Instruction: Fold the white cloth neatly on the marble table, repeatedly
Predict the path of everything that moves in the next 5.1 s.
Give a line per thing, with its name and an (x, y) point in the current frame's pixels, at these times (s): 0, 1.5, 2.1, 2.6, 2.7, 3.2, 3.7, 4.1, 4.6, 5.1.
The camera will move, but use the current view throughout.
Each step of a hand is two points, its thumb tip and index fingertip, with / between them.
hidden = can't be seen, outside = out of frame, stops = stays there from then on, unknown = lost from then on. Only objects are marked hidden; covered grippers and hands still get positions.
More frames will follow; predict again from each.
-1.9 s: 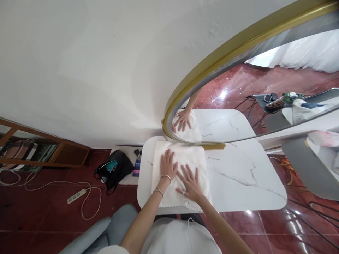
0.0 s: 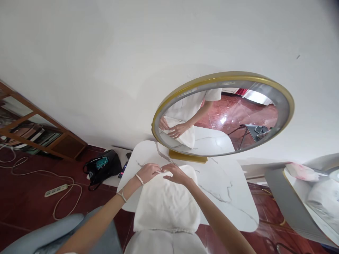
white cloth: (167, 200) (188, 132) (183, 128) (183, 120) (199, 107) (206, 101) (207, 103) (253, 118) (230, 147) (227, 151)
left hand: (159, 172)/(162, 175) (151, 107)/(152, 102) (153, 118)/(157, 122) (158, 111)/(162, 110) (186, 93)/(185, 85) (184, 96)/(181, 88) (198, 89)/(194, 82) (287, 99)/(289, 91) (226, 151)/(235, 148) (216, 145)/(218, 147)
right hand: (164, 177)/(162, 173) (217, 122)/(231, 111) (181, 125)/(168, 122) unknown

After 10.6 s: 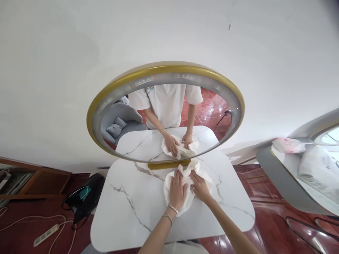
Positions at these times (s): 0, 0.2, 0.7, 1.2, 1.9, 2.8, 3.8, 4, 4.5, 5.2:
white cloth: (186, 187) (189, 190) (190, 191) (193, 190) (194, 195) (224, 187) (213, 191) (207, 189) (211, 182) (211, 175)
left hand: (185, 184)/(182, 172) (186, 190)/(184, 178) (186, 189)/(187, 174) (189, 187)/(187, 180) (182, 181)/(180, 180) (182, 179)/(175, 177) (188, 173)/(189, 166) (192, 175)/(191, 166) (199, 161)/(191, 156) (200, 152)/(196, 152)
right hand: (194, 185)/(187, 173) (193, 190)/(190, 180) (207, 167)/(211, 165) (206, 164)/(207, 164) (214, 171)/(214, 168) (261, 166)/(257, 162) (227, 160)/(222, 156) (214, 174)/(212, 166) (216, 167)/(214, 161) (206, 157)/(203, 149)

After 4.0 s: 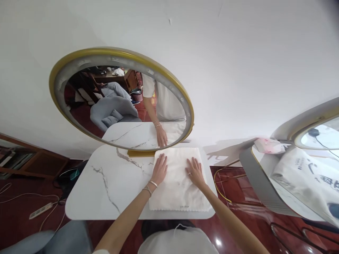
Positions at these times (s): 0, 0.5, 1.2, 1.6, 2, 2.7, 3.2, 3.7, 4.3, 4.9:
white cloth: (179, 180) (184, 174) (186, 168) (190, 178) (188, 192) (190, 182) (188, 191) (179, 189) (151, 185) (127, 181)
left hand: (167, 166)/(168, 158) (176, 154)/(171, 149) (180, 146)/(177, 146) (190, 160)/(192, 152) (187, 171)/(187, 160) (189, 190)/(189, 176) (172, 168)/(170, 164) (174, 164)/(169, 156) (147, 160)/(142, 153) (134, 151)/(135, 148)
right hand: (188, 167)/(188, 159) (192, 161)/(192, 156) (185, 151)/(183, 144) (194, 164)/(194, 155) (195, 196)/(195, 182) (196, 179)/(196, 168) (199, 173)/(204, 164) (183, 170)/(187, 161) (155, 168)/(156, 157) (134, 166)/(137, 156)

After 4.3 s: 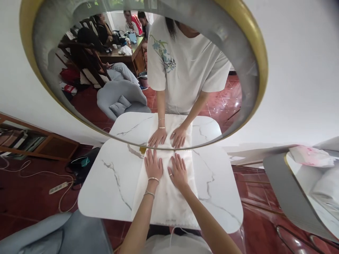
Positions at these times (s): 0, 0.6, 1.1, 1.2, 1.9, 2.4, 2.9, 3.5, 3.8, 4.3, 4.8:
white cloth: (166, 187) (139, 179) (176, 191) (173, 192) (150, 192) (172, 191) (133, 180) (125, 165) (116, 174) (114, 188) (110, 181)
left hand: (160, 159)/(155, 150) (145, 146)/(146, 142) (175, 207)/(175, 188) (171, 206)/(172, 188) (150, 207)/(150, 188) (157, 164)/(160, 163) (121, 158)/(125, 150) (125, 145)/(126, 138) (112, 154)/(112, 146) (117, 175)/(117, 161) (104, 175)/(108, 165)
right hand: (170, 168)/(172, 156) (146, 163)/(150, 153) (184, 172)/(184, 163) (181, 175)/(183, 166) (151, 203)/(153, 188) (185, 175)/(193, 167) (139, 164)/(144, 154) (129, 146)/(136, 138) (114, 154)/(116, 144) (122, 171)/(125, 160) (112, 167)/(115, 156)

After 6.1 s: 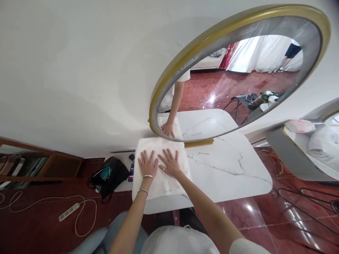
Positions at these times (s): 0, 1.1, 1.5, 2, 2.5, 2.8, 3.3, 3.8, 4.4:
white cloth: (160, 168) (208, 181) (210, 184) (214, 185) (215, 186) (214, 187) (212, 170) (180, 126) (184, 117)
left hand: (156, 160)/(153, 152) (200, 176)/(197, 166) (189, 157)/(187, 150) (194, 162)/(194, 164) (188, 160)/(187, 162) (186, 161)/(184, 164) (170, 148)/(170, 146) (158, 121)/(142, 112) (159, 109)/(152, 100)
right hand: (159, 166)/(158, 156) (209, 180)/(206, 171) (226, 157)/(221, 154) (199, 162)/(196, 157) (225, 158)/(229, 161) (235, 160)/(242, 162) (241, 141)/(236, 138) (186, 130)/(181, 125) (193, 121)/(181, 120)

